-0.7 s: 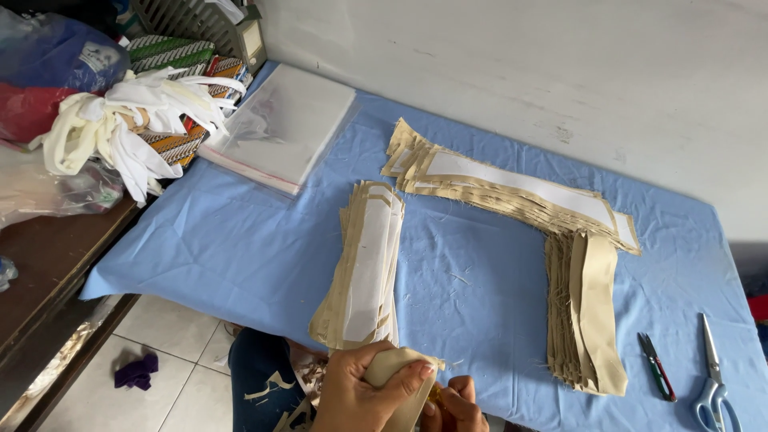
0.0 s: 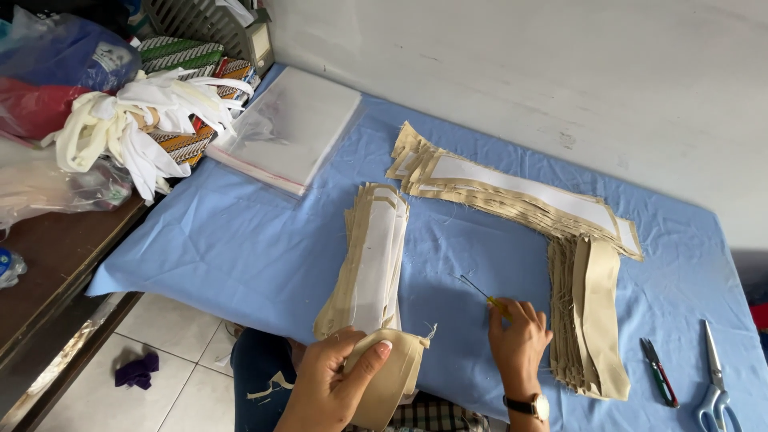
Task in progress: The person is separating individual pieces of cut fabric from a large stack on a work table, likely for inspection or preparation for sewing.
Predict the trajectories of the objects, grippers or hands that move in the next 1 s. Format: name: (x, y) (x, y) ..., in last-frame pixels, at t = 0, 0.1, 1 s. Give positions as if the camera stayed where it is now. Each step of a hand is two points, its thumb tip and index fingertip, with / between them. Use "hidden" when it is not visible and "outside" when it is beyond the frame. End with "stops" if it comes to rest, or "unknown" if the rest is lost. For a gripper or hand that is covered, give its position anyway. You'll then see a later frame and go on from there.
beige fabric piece: (386, 378) (387, 383) (396, 396)
left hand: (385, 345)/(360, 379) (388, 349)/(354, 382) (390, 351)/(386, 371)
right hand: (493, 308)/(496, 303) (494, 303)/(499, 292) (427, 351)/(435, 380)

